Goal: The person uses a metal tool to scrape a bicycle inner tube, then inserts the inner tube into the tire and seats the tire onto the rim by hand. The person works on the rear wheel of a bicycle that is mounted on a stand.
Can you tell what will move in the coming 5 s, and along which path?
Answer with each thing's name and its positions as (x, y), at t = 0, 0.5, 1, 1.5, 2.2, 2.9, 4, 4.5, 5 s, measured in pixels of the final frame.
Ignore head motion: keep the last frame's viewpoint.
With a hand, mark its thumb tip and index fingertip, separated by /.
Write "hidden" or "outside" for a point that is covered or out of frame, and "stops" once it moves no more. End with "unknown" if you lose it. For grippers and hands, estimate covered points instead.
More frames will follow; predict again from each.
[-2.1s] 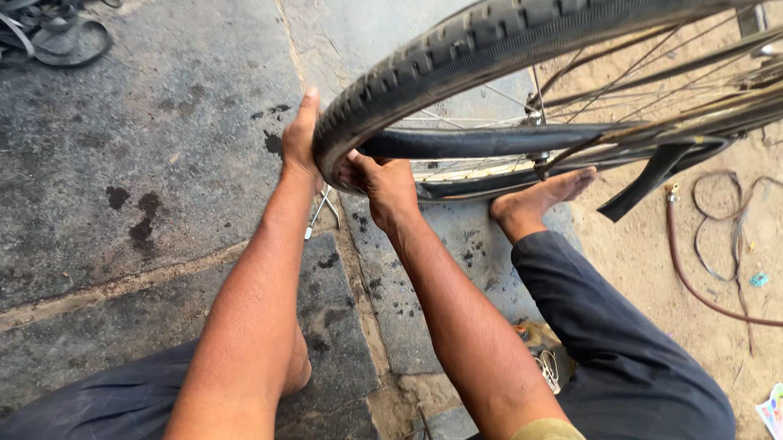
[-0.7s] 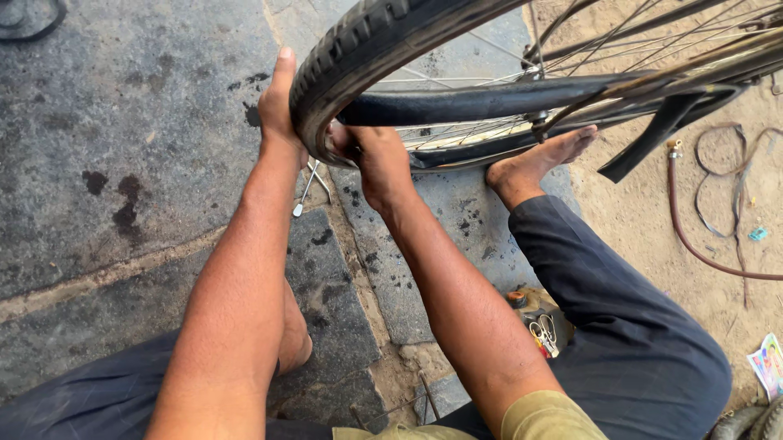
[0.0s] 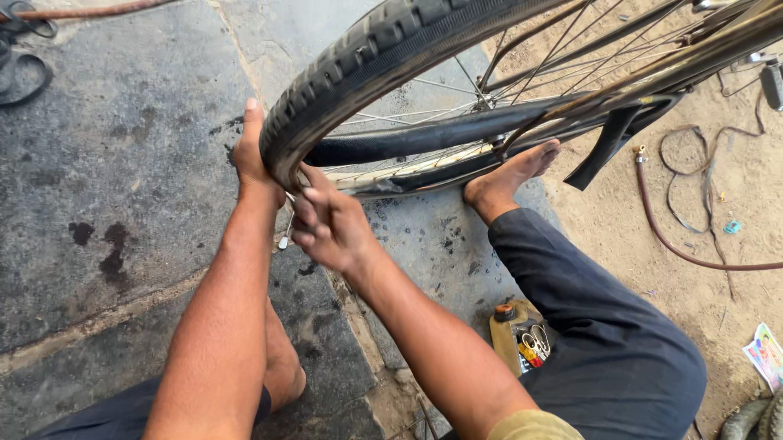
spoked bicycle wheel with black tire: (477, 104) (478, 106) (475, 108) (472, 107) (414, 109) (443, 108) (470, 100) (487, 108) (456, 109)
black rubber inner tube: (489, 123) (489, 123) (489, 123) (489, 123) (489, 123) (489, 123) (549, 77) (517, 80) (494, 81)
left hand: (242, 93)/(282, 114) (243, 102)/(281, 122) (237, 97)/(280, 106) (232, 97)/(270, 99) (221, 125)/(242, 132) (197, 106)/(215, 121) (240, 95)/(235, 69) (263, 87)/(236, 38) (281, 202)/(314, 186)
right hand: (314, 194)/(296, 165) (323, 197)/(301, 164) (312, 183)/(298, 185) (295, 176)/(282, 171) (238, 170)/(233, 189) (244, 148)/(247, 163) outside (592, 132)/(628, 128) (338, 203)/(354, 167)

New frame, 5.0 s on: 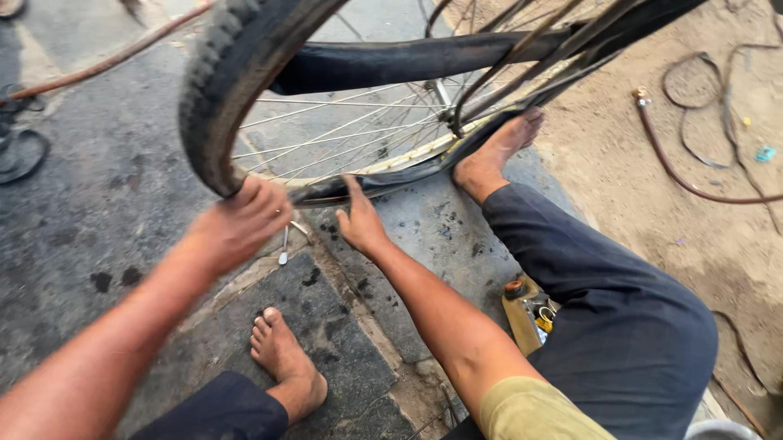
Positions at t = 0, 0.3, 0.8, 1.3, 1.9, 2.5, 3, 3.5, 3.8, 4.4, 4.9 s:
spoked bicycle wheel with black tire: (428, 92) (432, 90) (434, 93) (437, 90) (437, 89) (441, 92) (440, 86) (451, 90) (437, 86) (432, 89) (430, 92)
black rubber inner tube: (465, 54) (468, 53) (463, 51) (472, 51) (480, 47) (487, 52) (509, 48) (557, 50) (534, 64) (552, 35) (550, 77)
left hand: (273, 220)/(301, 198) (247, 209)/(266, 194) (262, 207)/(266, 196) (268, 211)/(271, 191) (274, 204)/(257, 181) (163, 126)/(217, 117) (221, 158)/(240, 139) (280, 53)/(225, 83) (250, 99)/(206, 94) (233, 104)/(183, 99) (345, 185)/(340, 162)
right hand: (336, 209)/(344, 171) (334, 194)/(338, 174) (341, 209)/(328, 193) (306, 214)/(296, 192) (295, 219)/(278, 188) (293, 202)/(282, 162) (321, 216)/(309, 177) (388, 170)/(391, 151) (580, 93)/(585, 71) (646, 24)/(646, 13) (390, 205)/(392, 176)

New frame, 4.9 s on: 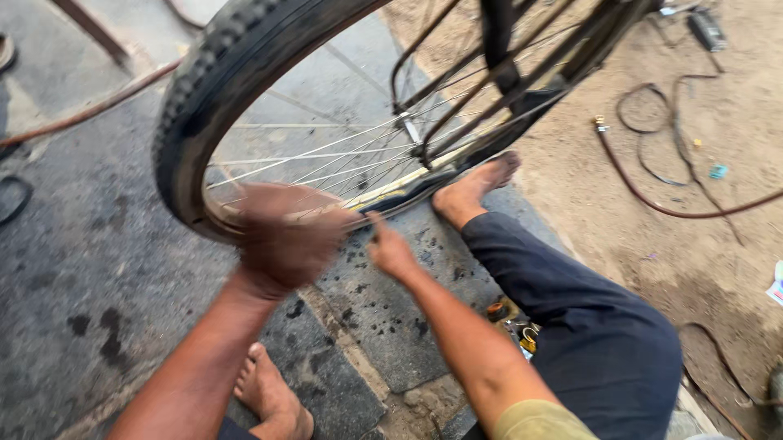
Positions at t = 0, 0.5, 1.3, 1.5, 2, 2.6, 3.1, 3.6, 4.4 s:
black rubber inner tube: (514, 110) (520, 133) (526, 115) (522, 116) (525, 117) (493, 10) stops
left hand: (325, 218)/(319, 196) (265, 255)/(267, 240) (275, 232)/(252, 211) (214, 173)/(175, 148) (221, 175)/(213, 169) (270, 81)/(238, 102) (271, 99)/(242, 103) (232, 167)/(245, 160) (221, 167)/(197, 157)
right hand: (374, 234)/(375, 206) (345, 251)/(329, 231) (288, 240)/(274, 227) (285, 241)/(284, 206) (279, 229)/(278, 203) (239, 23)/outside (276, 10)/outside outside outside

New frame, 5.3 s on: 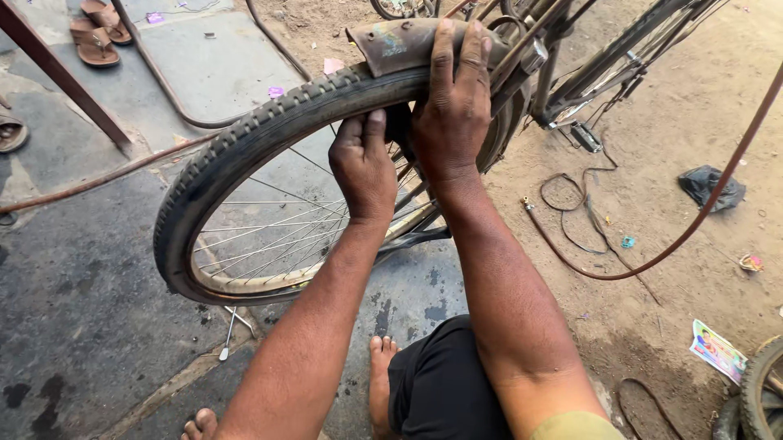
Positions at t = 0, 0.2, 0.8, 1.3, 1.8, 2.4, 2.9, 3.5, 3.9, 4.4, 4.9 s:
spoked bicycle wheel with black tire: (349, 189) (350, 187) (349, 189) (352, 191) (357, 197) (342, 192) (359, 201) stops
black rubber inner tube: (400, 128) (398, 126) (390, 126) (401, 135) (388, 120) (422, 162) (433, 202) (387, 259) (387, 261) (391, 264) (412, 239)
left hand: (377, 110)/(381, 108) (370, 112)/(376, 109) (352, 116)/(368, 110) (391, 102)/(377, 107) (237, 209)/(209, 204) (176, 269)/(182, 255) (203, 266)/(194, 272) (246, 262)/(214, 278) (254, 257)/(215, 278) (267, 230)/(217, 264) (252, 210)/(203, 227)
right hand: (420, 69)/(448, 24) (408, 71)/(445, 24) (416, 69)/(436, 23) (416, 69)/(436, 25) (420, 91)/(440, 41) (346, 134)/(397, 96) (408, 126)/(452, 94) (456, 103)/(474, 95) (463, 94)/(477, 87) (443, 108)/(469, 94) (468, 117)/(476, 122)

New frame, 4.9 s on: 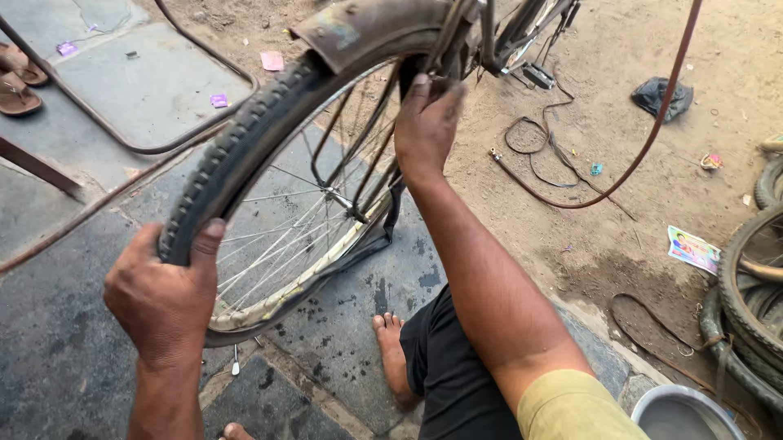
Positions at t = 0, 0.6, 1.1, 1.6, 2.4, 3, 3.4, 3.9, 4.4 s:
black rubber inner tube: (391, 214) (382, 232) (421, 133) (412, 173) (431, 173) (411, 200) (405, 205) (410, 200) (417, 189)
left hand: (225, 224)/(179, 253) (178, 241)/(147, 277) (219, 144)/(154, 143) (218, 129)/(146, 118) (240, 176)/(221, 149) (159, 310)/(154, 294) (164, 307)/(155, 299) (167, 313)/(163, 297) (182, 312)/(171, 294)
right hand: (418, 80)/(427, 84) (386, 88)/(381, 101) (367, 112)/(363, 133) (418, 131)/(435, 121) (398, 213)/(399, 207) (247, 322)/(245, 274) (237, 322)/(234, 281) (235, 328)/(217, 309) (213, 322)/(186, 307)

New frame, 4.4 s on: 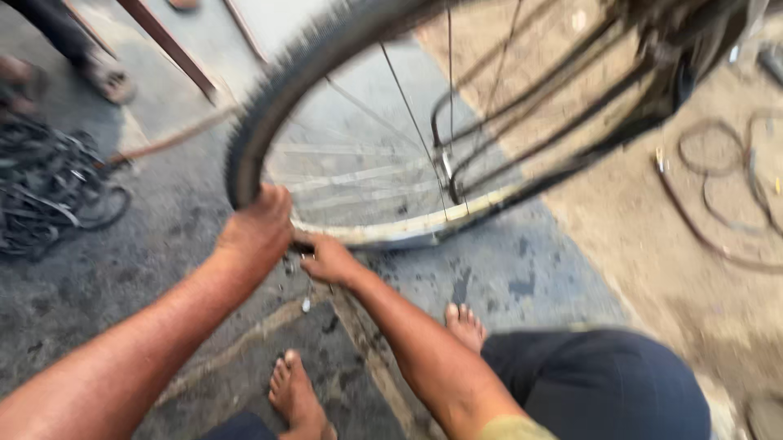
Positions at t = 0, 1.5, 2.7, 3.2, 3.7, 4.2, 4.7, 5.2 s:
black rubber inner tube: (544, 183) (549, 180) (542, 188) (534, 196) (535, 192) (542, 190) (544, 190) (553, 189)
left hand: (272, 235)/(267, 215) (354, 117)/(312, 87) (328, 148)/(277, 84) (275, 241)/(293, 217) (276, 234)/(281, 215) (283, 239)/(283, 220) (274, 228)/(279, 204) (269, 221)/(271, 203)
right hand: (295, 253)/(276, 231) (251, 201)/(259, 179) (324, 266)/(334, 225) (320, 245)/(323, 220) (308, 261)/(309, 234) (309, 258)/(299, 242) (311, 251)/(292, 232) (298, 246)/(278, 225)

